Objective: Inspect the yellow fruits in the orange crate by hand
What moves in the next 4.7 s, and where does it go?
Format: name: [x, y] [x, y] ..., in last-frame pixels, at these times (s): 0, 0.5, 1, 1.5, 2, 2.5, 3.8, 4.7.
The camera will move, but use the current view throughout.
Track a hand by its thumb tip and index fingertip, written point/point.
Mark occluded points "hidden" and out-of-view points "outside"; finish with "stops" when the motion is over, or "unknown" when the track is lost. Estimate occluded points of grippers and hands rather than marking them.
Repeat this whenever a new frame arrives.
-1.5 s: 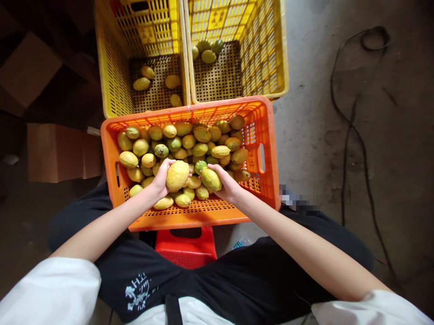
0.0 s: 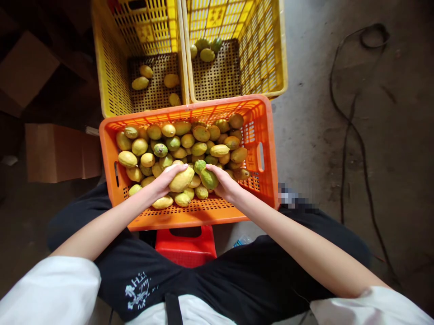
left hand: [188, 166]/[186, 168] [182, 161]/[189, 165] [187, 162]/[185, 166] [179, 162]/[187, 167] [177, 161]/[187, 166] [181, 163]/[185, 165] [183, 162]/[185, 166] [185, 158]/[187, 166]

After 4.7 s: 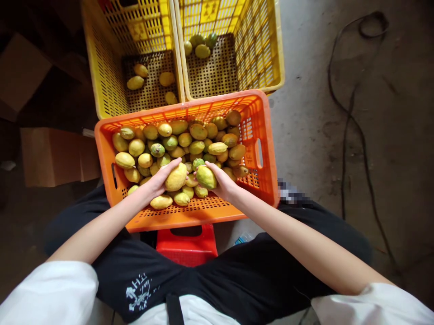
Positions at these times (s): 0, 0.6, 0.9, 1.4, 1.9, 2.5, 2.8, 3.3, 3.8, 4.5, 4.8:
left hand: [183, 158]/[184, 166] [181, 159]/[186, 165] [173, 163]/[185, 164] [183, 162]/[182, 162] [174, 161]/[186, 164] [176, 158]/[180, 163] [185, 167]/[183, 167] [171, 160]/[180, 160] [180, 160]/[179, 162] [172, 159]/[173, 162] [171, 161]/[176, 164]

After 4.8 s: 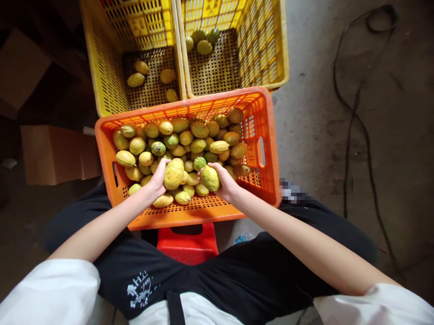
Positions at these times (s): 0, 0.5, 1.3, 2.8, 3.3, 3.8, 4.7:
left hand: [171, 159]/[177, 162] [171, 159]/[177, 162] [177, 159]/[184, 162] [171, 159]/[179, 159] [174, 157]/[185, 162] [177, 156]/[179, 161] [182, 160]/[183, 164]
right hand: [205, 163]/[203, 166] [208, 163]/[203, 167] [205, 164]/[203, 167] [205, 160]/[200, 167] [201, 160]/[200, 166] [193, 163]/[201, 169] [202, 164]/[202, 167]

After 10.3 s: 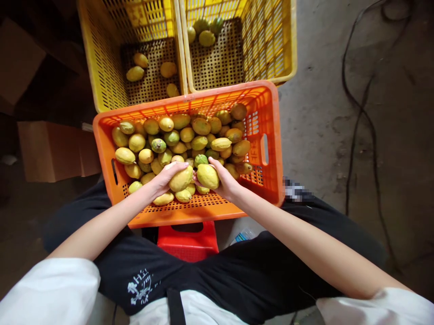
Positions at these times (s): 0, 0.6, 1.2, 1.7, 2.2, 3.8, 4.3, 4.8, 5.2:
left hand: [188, 164]/[189, 162] [179, 157]/[189, 160] [179, 160]/[187, 163] [187, 162]/[189, 166] [179, 159]/[183, 162] [177, 160]/[182, 161] unknown

